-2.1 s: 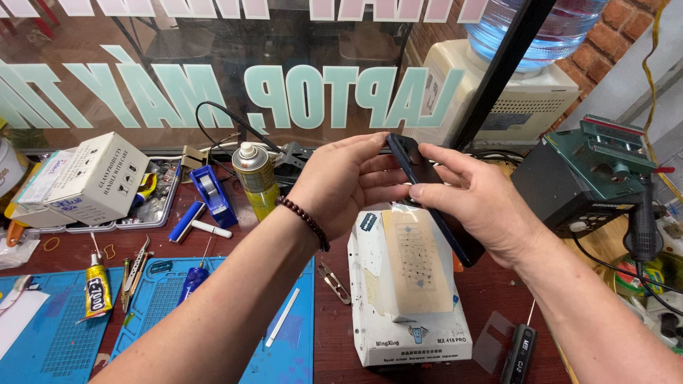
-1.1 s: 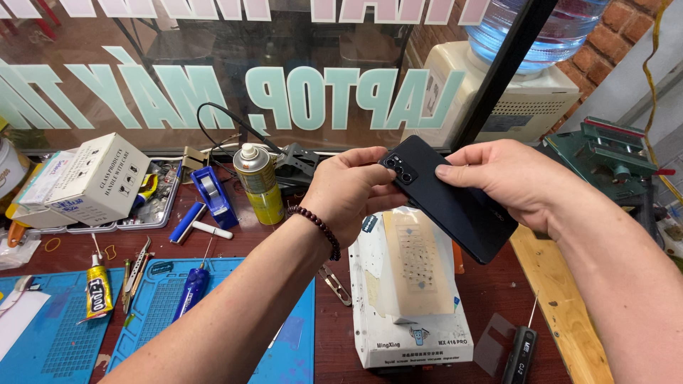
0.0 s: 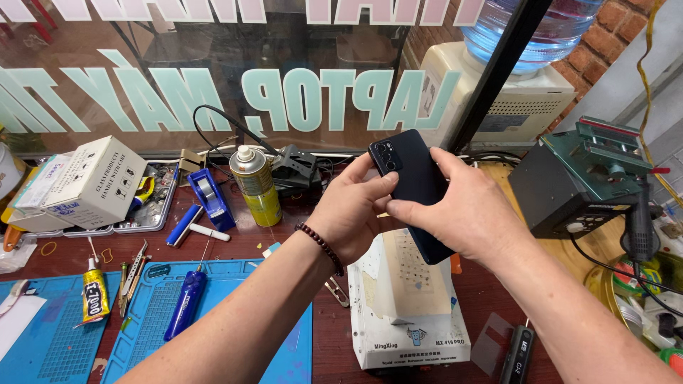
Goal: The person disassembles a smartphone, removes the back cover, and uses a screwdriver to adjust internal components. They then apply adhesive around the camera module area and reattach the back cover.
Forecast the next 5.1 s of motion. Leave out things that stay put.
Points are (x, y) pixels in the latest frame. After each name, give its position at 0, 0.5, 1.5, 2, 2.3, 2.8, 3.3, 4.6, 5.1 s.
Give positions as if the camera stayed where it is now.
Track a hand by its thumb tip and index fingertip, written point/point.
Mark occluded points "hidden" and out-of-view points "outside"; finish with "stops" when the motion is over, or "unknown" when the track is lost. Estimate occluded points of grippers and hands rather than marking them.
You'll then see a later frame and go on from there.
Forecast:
black smartphone body: (416, 196) (414, 201) (404, 218) (406, 220) (405, 221) (411, 259) (407, 278) (414, 278) (413, 275)
dark OPPO back cover: (416, 195) (414, 200) (454, 200) (461, 205) (458, 206) (484, 217) (423, 222) (347, 267) (353, 262)
left hand: (395, 175)/(401, 150) (389, 176)/(395, 150) (370, 195)/(390, 188) (374, 196)/(394, 191) (374, 196)/(393, 192) (391, 229)/(398, 233) (373, 200)/(376, 212) (342, 238)/(348, 244) (348, 238)/(356, 233)
right hand: (395, 208)/(431, 156) (393, 210)/(420, 181) (467, 181)/(436, 193) (476, 182)/(437, 198) (473, 183)/(435, 198) (502, 190)/(459, 195) (430, 210)/(424, 212) (406, 241)/(415, 225) (406, 241)/(414, 222)

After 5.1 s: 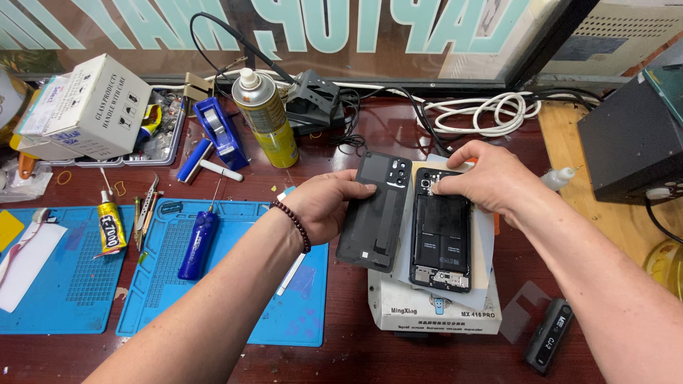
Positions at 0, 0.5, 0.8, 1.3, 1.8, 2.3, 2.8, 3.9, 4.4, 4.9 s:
dark OPPO back cover: (375, 211) (375, 208) (376, 206) (387, 203) (393, 205) (399, 206) (397, 208) (425, 260) (439, 250) (441, 250)
left hand: (372, 185)/(381, 179) (371, 185)/(381, 173) (373, 183)/(382, 172) (384, 181)/(394, 167) (389, 180)/(400, 167) (402, 170)/(405, 164) (401, 170)/(404, 165) (424, 221)/(415, 223) (420, 217)/(430, 207) (413, 218)/(411, 211)
right hand: (437, 193)/(449, 171) (437, 187)/(449, 168) (436, 183)/(449, 165) (433, 164)/(428, 160) (433, 173)/(430, 162) (425, 170)/(424, 158) (431, 172)/(426, 164) (467, 206)/(460, 205) (470, 201)/(464, 188) (467, 203)/(463, 191)

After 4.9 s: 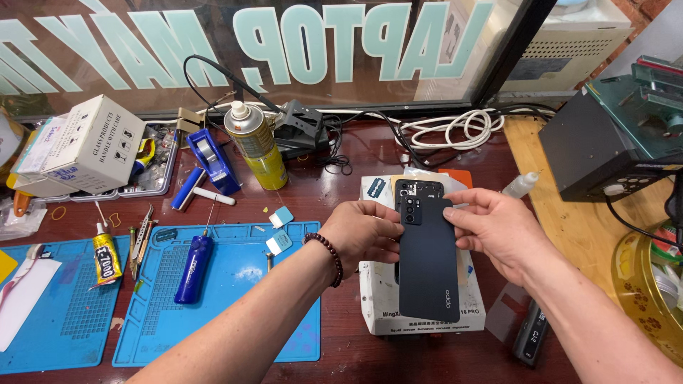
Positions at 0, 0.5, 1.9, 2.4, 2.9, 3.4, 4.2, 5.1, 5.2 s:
black smartphone body: (420, 191) (420, 191) (422, 236) (418, 236) (408, 213) (445, 197) (446, 210) (462, 214) (464, 214)
dark OPPO back cover: (428, 258) (431, 261) (423, 237) (417, 237) (407, 212) (444, 196) (446, 208) (461, 212) (463, 212)
left hand: (399, 229)/(397, 223) (405, 227)/(403, 224) (409, 208)/(396, 211) (414, 205)/(394, 200) (394, 181)/(389, 174) (408, 150)/(418, 146) (410, 147)/(411, 158) (419, 156)/(434, 156) (420, 158)/(434, 158)
right hand: (448, 212)/(444, 201) (451, 217)/(450, 207) (419, 199)/(445, 183) (418, 193)/(434, 186) (428, 157)/(428, 174) (450, 160)/(439, 144) (454, 172)/(441, 151) (496, 150)/(476, 156) (495, 151)/(475, 157)

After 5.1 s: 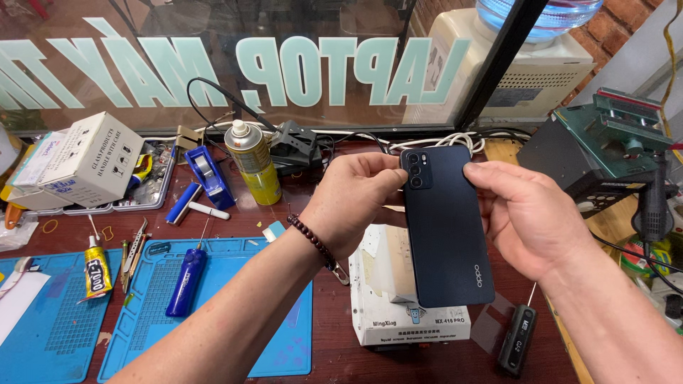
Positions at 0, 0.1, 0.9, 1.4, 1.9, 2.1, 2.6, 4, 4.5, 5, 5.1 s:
black smartphone body: (446, 226) (448, 226) (439, 223) (434, 219) (431, 217) (429, 219) (425, 223) (439, 229) (444, 232) (432, 216) (438, 218)
dark OPPO back cover: (446, 226) (448, 226) (439, 223) (434, 219) (431, 217) (429, 219) (425, 223) (441, 229) (445, 232) (433, 215) (439, 216)
left hand: (406, 173)/(420, 173) (407, 175)/(420, 175) (405, 186)/(414, 176) (402, 190)/(414, 170) (402, 159)/(417, 155) (406, 163)/(417, 159) (406, 164)/(418, 165) (431, 193)/(436, 204) (436, 205)/(436, 208) (424, 180)/(427, 190) (416, 163)/(423, 185)
right hand: (476, 168)/(459, 174) (475, 169)/(458, 175) (463, 170)/(448, 175) (461, 161)/(445, 165) (463, 159)/(449, 159) (455, 158)/(442, 159) (453, 161)/(440, 158) (460, 155)/(450, 158) (448, 159)/(443, 162) (437, 173)/(429, 152) (432, 173)/(420, 153)

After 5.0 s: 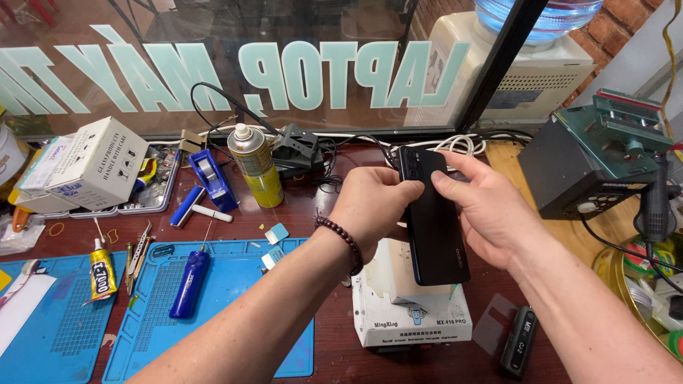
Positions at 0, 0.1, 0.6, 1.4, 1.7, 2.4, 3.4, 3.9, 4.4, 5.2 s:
black smartphone body: (433, 218) (439, 219) (413, 186) (411, 175) (414, 174) (408, 158) (399, 162) (404, 183) (406, 196) (405, 216)
dark OPPO back cover: (434, 217) (440, 218) (413, 180) (409, 168) (413, 168) (408, 152) (399, 161) (404, 182) (406, 196) (405, 216)
left hand: (425, 182)/(428, 191) (417, 165)/(424, 187) (367, 160)/(387, 166) (353, 140)/(392, 155) (375, 156)/(395, 156) (364, 150)/(380, 149) (350, 132)/(363, 131) (364, 156)/(370, 154) (367, 174)/(370, 175) (409, 185)/(410, 189)
right hand: (438, 174)/(430, 154) (433, 174)/(421, 155) (403, 211)/(398, 177) (416, 194)/(405, 170) (418, 199)/(406, 176) (457, 160)/(445, 152) (443, 177)/(446, 155) (453, 173)/(445, 160) (454, 178)/(444, 166) (448, 170)/(432, 173)

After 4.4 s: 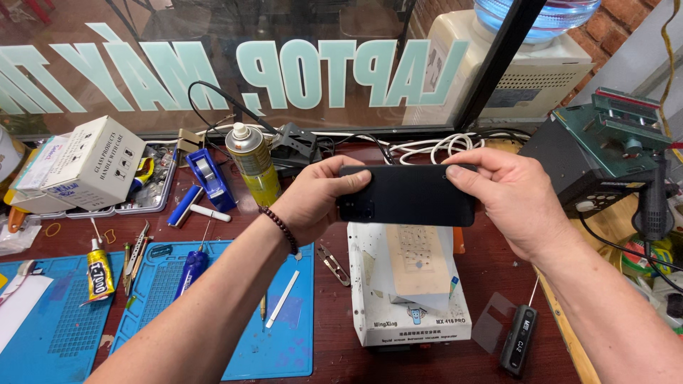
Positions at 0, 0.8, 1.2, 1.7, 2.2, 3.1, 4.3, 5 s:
black smartphone body: (406, 195) (404, 215) (395, 210) (386, 175) (378, 153) (393, 175) (398, 203) (418, 225)
dark OPPO back cover: (406, 195) (404, 215) (395, 209) (388, 172) (380, 151) (394, 174) (440, 203) (467, 235)
left hand: (366, 173)/(369, 174) (408, 184)/(410, 188) (397, 172)/(405, 183) (376, 151)/(381, 157) (353, 138)/(375, 140) (348, 139)/(360, 146) (373, 184)/(411, 194) (394, 206)/(401, 218)
right hand: (454, 176)/(443, 165) (448, 169)/(431, 171) (453, 167)/(441, 181) (401, 187)/(392, 194) (406, 182)/(397, 175) (455, 167)/(438, 167) (449, 170)/(437, 144) (442, 201)/(431, 180)

